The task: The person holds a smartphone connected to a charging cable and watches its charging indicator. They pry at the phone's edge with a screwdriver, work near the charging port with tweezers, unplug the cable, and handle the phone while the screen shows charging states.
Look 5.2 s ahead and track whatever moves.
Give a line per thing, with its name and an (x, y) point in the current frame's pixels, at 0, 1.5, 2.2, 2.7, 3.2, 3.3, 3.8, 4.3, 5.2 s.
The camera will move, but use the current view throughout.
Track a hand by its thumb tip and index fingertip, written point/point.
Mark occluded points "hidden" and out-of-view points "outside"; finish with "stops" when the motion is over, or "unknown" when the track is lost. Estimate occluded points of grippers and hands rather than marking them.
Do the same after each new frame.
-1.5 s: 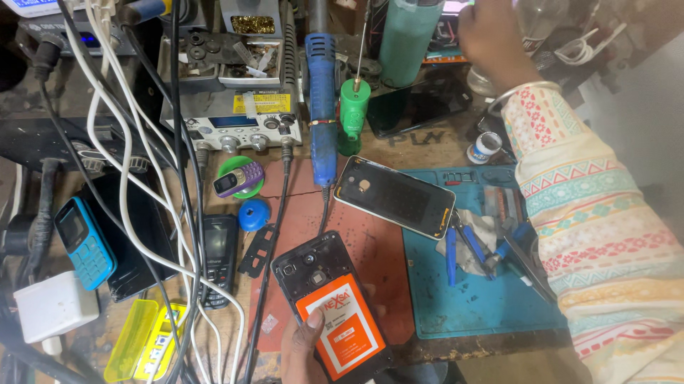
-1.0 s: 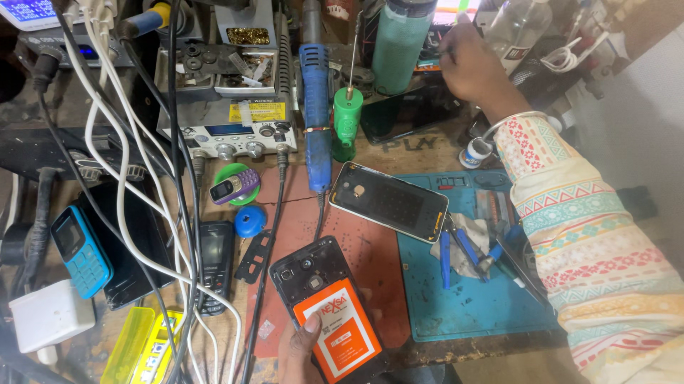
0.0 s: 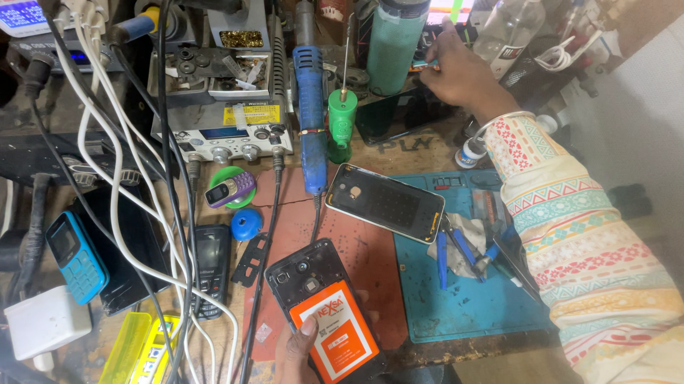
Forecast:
left hand: (304, 307)/(335, 284) (304, 317)/(337, 288) (303, 322)/(335, 290) (302, 317)/(334, 289) (303, 319)/(334, 292) (303, 320)/(333, 292) (303, 320)/(333, 292) (302, 320)/(333, 294) (307, 312)/(335, 283)
right hand: (427, 75)/(436, 56) (434, 56)/(443, 37) (427, 66)/(438, 48) (425, 78)/(436, 57) (425, 73)/(437, 51) (425, 72)/(438, 49) (424, 65)/(437, 43) (426, 63)/(438, 41) (460, 120)/(465, 98)

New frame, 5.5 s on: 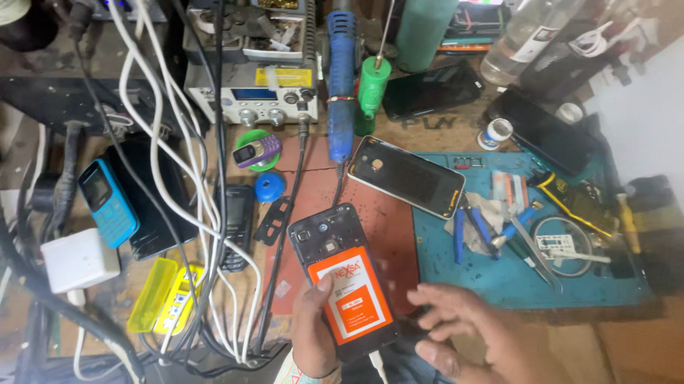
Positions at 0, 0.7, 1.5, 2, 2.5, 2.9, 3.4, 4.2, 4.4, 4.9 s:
black smartphone with orange battery: (343, 283) (362, 278) (336, 299) (332, 277) (333, 262) (350, 268) (364, 263) (363, 256) (363, 256) (368, 259)
white charging cable: (379, 368) (399, 373) outside outside (362, 377) (373, 377) (386, 372) (383, 364) stops
left hand: (322, 279)/(351, 258) (340, 280)/(366, 260) (286, 290)/(356, 257) (321, 286)/(311, 246) (325, 278)/(305, 235) (343, 282)/(325, 234) (358, 285)/(361, 302) (362, 286)/(367, 278) (362, 286)/(366, 281) (363, 289)/(364, 289)
right hand: (423, 341)/(422, 278) (398, 331)/(395, 297) (379, 340)/(371, 307) (404, 325)/(372, 331) (401, 320)/(386, 313) (390, 323)/(390, 304) (405, 314)/(402, 296) (403, 306)/(404, 285) stops

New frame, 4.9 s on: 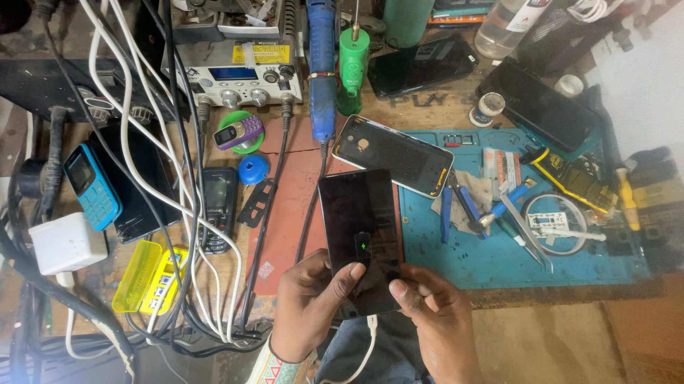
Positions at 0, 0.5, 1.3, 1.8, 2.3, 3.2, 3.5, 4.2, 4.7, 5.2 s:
left hand: (355, 272)/(356, 272) (355, 271)/(355, 276) (356, 272)/(356, 277) (356, 271)/(355, 277) (354, 272)/(357, 274) (355, 272)/(356, 277) (355, 271)/(358, 277) (352, 273)/(350, 283) stops

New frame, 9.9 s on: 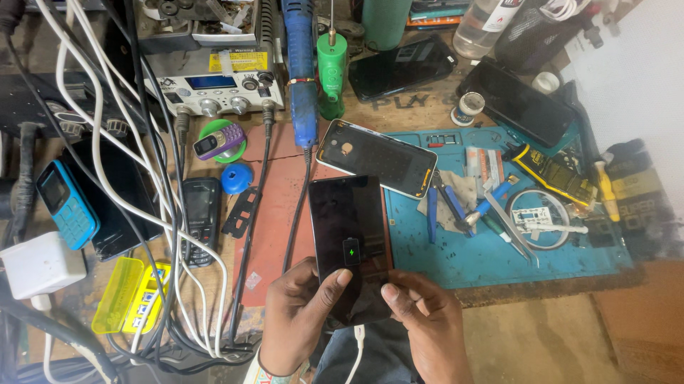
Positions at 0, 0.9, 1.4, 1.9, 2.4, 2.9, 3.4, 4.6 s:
right hand: (389, 289)/(385, 278) (389, 289)/(386, 278) (389, 289)/(386, 276) (388, 289)/(386, 276) (381, 300)/(385, 279) stops

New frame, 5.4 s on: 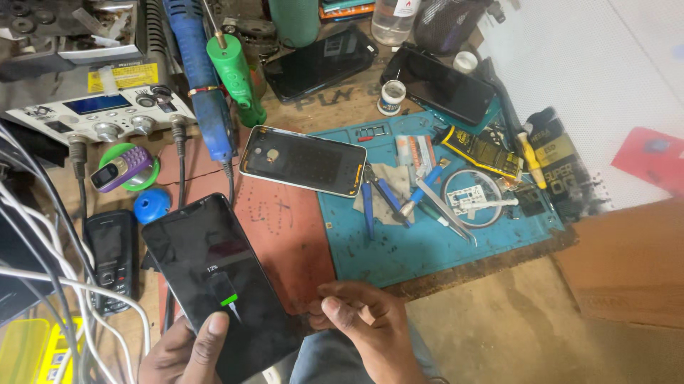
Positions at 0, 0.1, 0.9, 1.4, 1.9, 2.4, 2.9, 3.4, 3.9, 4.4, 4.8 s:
black smartphone with orange battery: (221, 288) (223, 290) (285, 277) (298, 294) (295, 323) (297, 325) (294, 319) (297, 314) (298, 313) (297, 312) (295, 302)
white charging cable: (271, 377) (273, 378) (324, 378) outside outside outside outside outside outside outside outside
left hand: (219, 323)/(222, 303) (219, 323)/(223, 303) (277, 306)/(289, 299) (285, 313)/(294, 288) (286, 280)/(286, 263) (297, 284)/(300, 269) (298, 277)/(298, 262) (300, 271)/(302, 256) (300, 272)/(302, 256) (299, 271)/(301, 255) (298, 263)/(297, 249)
right hand: (332, 304)/(324, 292) (332, 303)/(322, 290) (345, 288)/(329, 279) (340, 333)/(349, 281) (343, 340)/(342, 298) (346, 313)/(338, 295) (346, 304)/(339, 287) (346, 296)/(339, 282) (344, 296)/(339, 280) (345, 294)/(339, 279) (443, 224)/(451, 211)

